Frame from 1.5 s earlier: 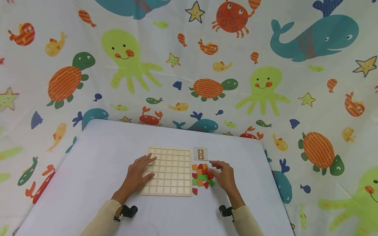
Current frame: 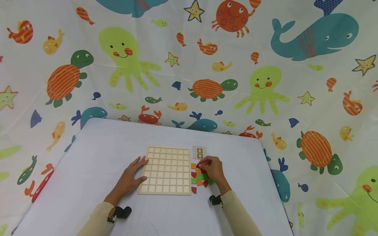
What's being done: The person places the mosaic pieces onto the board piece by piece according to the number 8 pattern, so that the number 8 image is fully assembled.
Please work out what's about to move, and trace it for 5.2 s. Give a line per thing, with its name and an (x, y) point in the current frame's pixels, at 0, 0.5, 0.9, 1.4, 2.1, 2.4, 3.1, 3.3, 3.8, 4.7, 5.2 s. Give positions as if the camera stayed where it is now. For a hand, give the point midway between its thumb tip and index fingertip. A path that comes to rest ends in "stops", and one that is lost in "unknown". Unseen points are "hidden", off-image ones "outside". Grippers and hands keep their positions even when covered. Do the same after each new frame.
red quarter-circle mosaic piece: (199, 165) (185, 160) (170, 158) (163, 156) stops
orange square mosaic piece: (194, 166) (194, 166) (194, 166) (194, 166) (194, 166) (194, 166) (194, 166) (194, 166) (194, 166) (174, 156) (169, 157)
right hand: (196, 164) (182, 159) (168, 156) (160, 155) (160, 156) (163, 156) (190, 162) (190, 166) (189, 167) (170, 157) (164, 158)

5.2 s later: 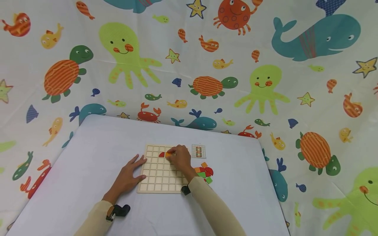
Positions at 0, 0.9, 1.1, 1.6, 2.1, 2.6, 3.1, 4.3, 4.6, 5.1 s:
red quarter-circle mosaic piece: (193, 173) (193, 173) (193, 173) (193, 173) (193, 173) (193, 172) (193, 167) (175, 155) stops
right hand: (163, 156) (165, 154) (169, 152) (191, 154) (190, 168) (188, 173) (189, 168) (172, 155) stops

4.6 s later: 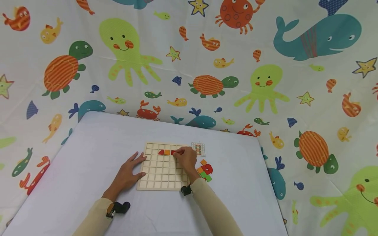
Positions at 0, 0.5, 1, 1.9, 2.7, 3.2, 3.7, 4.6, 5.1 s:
green square mosaic piece: (209, 178) (209, 178) (209, 178) (209, 178) (209, 178) (204, 172) (179, 162) (161, 158) (160, 157)
right hand: (171, 153) (172, 153) (194, 156) (204, 165) (206, 180) (201, 173) (176, 162) (157, 158) (157, 158)

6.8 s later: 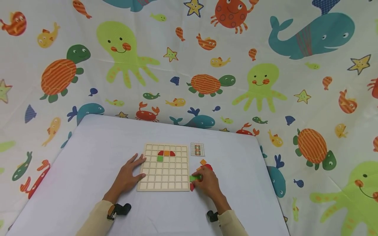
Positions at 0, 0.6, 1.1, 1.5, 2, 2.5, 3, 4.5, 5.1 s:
green square mosaic piece: (193, 178) (188, 172) (179, 164) (173, 159) stops
red quarter-circle mosaic piece: (209, 166) (209, 166) (209, 166) (209, 166) (209, 166) (209, 166) hidden (208, 165) (197, 160)
right hand: (189, 180) (186, 173) (176, 164) (170, 159) (169, 159) (169, 160) (183, 158) (205, 165) (194, 161)

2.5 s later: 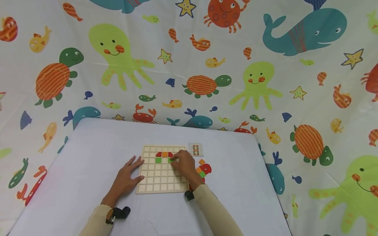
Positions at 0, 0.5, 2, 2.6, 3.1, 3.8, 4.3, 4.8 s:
red quarter-circle mosaic piece: (207, 166) hidden (207, 165) (196, 161) (182, 164) (163, 165) (158, 165) (158, 166)
right hand: (167, 161) (181, 159) (204, 165) (193, 162) (178, 165) (159, 167) (154, 167) (155, 166)

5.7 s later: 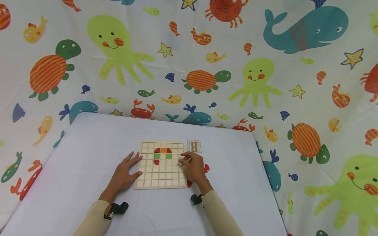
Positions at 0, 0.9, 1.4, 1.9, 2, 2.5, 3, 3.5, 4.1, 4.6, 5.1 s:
orange square mosaic piece: hidden (200, 158) (199, 159) (191, 156) (187, 156) (167, 160) (163, 161) stops
right hand: (176, 158) (196, 159) (195, 158) (187, 155) (183, 155) (164, 158) (159, 160) (159, 161) (180, 155) (199, 156) (203, 165)

